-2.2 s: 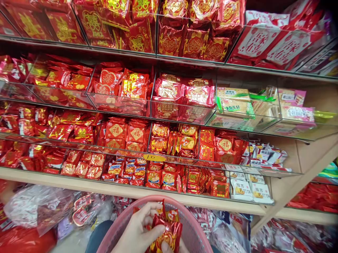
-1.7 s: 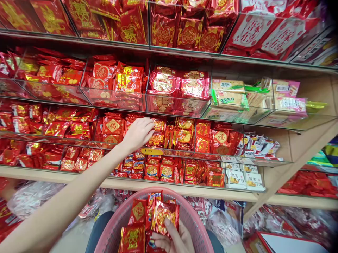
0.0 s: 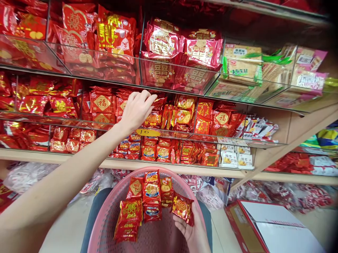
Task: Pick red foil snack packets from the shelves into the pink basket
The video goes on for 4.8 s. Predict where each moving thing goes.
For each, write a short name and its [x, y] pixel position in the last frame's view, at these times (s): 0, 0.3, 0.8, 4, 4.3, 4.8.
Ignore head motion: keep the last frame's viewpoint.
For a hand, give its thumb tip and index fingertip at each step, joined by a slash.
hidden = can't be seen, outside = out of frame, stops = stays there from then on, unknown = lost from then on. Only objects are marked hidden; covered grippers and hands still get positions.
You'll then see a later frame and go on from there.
red and gold foil snack packets: [182, 208] [178, 208] [169, 204] [157, 198] [151, 191] [149, 187]
red and gold foil snack packet: [157, 102] [155, 102] [159, 152] hidden hidden hidden
red and gold foil snack packet: hidden hidden hidden [139, 127] [146, 176] [148, 184]
left hand: [152, 106]/[156, 97] [151, 106]/[156, 100] [152, 156]/[156, 145] [136, 119]/[131, 112] [141, 167]/[138, 156] [143, 176]/[140, 169]
right hand: [191, 204]/[184, 203] [187, 204]/[179, 205] [179, 199]/[168, 199] [161, 195]/[156, 199] [160, 182]/[152, 185] [161, 180]/[149, 182]

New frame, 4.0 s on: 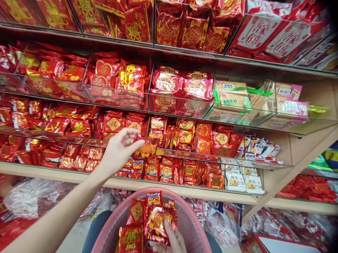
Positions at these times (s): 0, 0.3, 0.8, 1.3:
red and gold foil snack packets: [160, 223] [154, 214] [153, 209] [148, 211]
red and gold foil snack packet: [146, 148] [150, 196] [152, 205] [148, 209]
left hand: [145, 141]/[140, 134] [147, 186]/[143, 175] [147, 196]/[144, 188] [147, 200]/[148, 189]
right hand: [164, 219]/[159, 224] [164, 203]/[155, 208] [165, 202]/[152, 204] unknown

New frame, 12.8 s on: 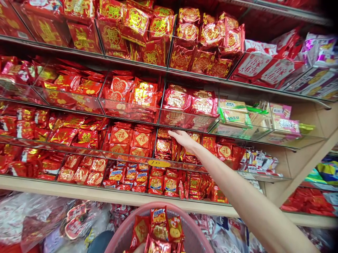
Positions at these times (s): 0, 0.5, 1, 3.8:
right hand: [168, 131]/[169, 130] [169, 140]/[171, 130] [181, 155]/[178, 139] [167, 146]/[163, 141]

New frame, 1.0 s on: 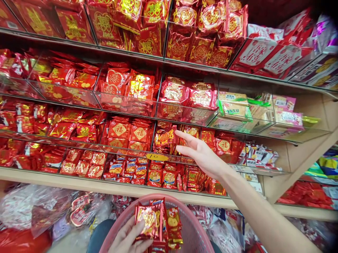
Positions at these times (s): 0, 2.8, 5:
red and gold foil snack packets: hidden [141, 224] outside
right hand: [176, 148]/[174, 132] [164, 140]/[161, 135] outside

